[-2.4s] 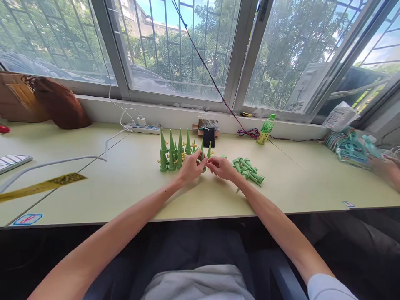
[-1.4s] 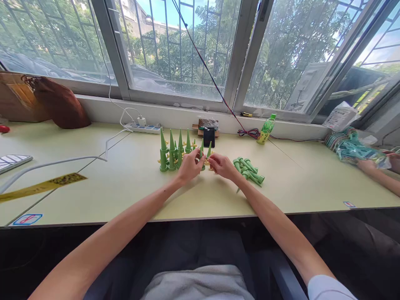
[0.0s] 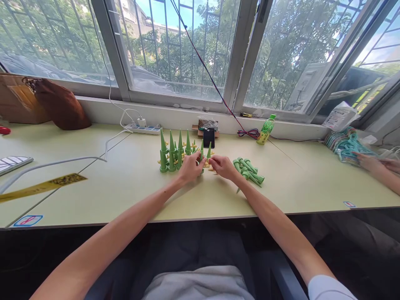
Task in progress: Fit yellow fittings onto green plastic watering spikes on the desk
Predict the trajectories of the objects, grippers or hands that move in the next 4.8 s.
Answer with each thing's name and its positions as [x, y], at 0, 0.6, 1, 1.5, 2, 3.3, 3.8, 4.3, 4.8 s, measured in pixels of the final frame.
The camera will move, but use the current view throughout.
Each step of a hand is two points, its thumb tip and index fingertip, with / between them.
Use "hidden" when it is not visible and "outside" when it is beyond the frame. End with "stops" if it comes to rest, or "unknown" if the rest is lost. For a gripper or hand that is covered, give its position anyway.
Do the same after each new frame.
left hand: [208, 159]/[203, 163] [206, 157]/[204, 160] [204, 154]/[202, 159] [205, 157]/[203, 158] [214, 170]/[214, 173] [217, 177]/[213, 183] [216, 177]/[211, 183] [216, 177]/[210, 184] [213, 172]/[214, 175]
right hand: [209, 160]/[214, 167] [209, 160]/[214, 167] [209, 159]/[214, 167] [210, 160]/[214, 167] [216, 156]/[215, 159] [212, 168]/[210, 165] [212, 166]/[212, 167] [213, 164]/[213, 168] [214, 157]/[213, 162]

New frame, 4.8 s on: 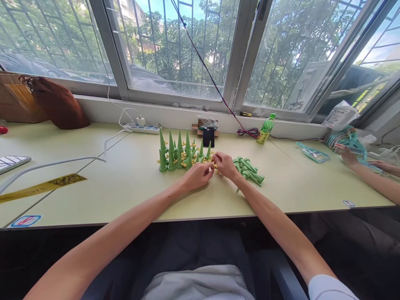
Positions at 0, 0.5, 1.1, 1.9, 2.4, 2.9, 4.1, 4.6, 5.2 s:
pile of green watering spikes: [249, 171] [249, 171] [249, 171] [249, 171] [241, 169] [234, 167] [217, 166] stops
green plastic watering spike: hidden hidden hidden hidden [241, 180] [232, 178] [216, 173] [210, 156] [209, 162]
left hand: [213, 172]/[214, 174] [213, 171]/[213, 174] [212, 172]/[212, 176] [212, 172]/[211, 178] [214, 174]/[211, 180] [219, 180]/[216, 178] [216, 175]/[213, 177] [210, 159]/[206, 163] [211, 168]/[210, 161]
right hand: [214, 156]/[213, 162] [215, 156]/[210, 157] [215, 159]/[209, 162] [213, 159]/[207, 159] [246, 169]/[250, 159] [235, 167]/[238, 159] [228, 149]/[228, 143] [221, 148]/[215, 152] [211, 154]/[209, 156]

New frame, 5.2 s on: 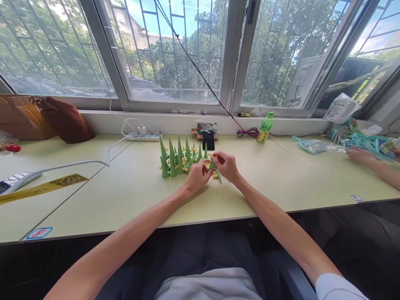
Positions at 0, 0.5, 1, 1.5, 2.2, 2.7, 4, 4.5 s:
green plastic watering spike: [211, 165] [209, 160] [207, 157] [207, 158] [207, 161] stops
left hand: [213, 170]/[212, 163] [211, 167]/[210, 156] [208, 163]/[209, 154] [211, 164]/[208, 157] [213, 166]/[209, 163] [215, 168]/[210, 166] stops
right hand: [212, 157]/[211, 159] [216, 153]/[215, 155] [213, 158]/[215, 155] [213, 158]/[214, 161] [212, 160]/[214, 164] [211, 160]/[215, 166] [214, 155]/[216, 164] [213, 156]/[220, 169]

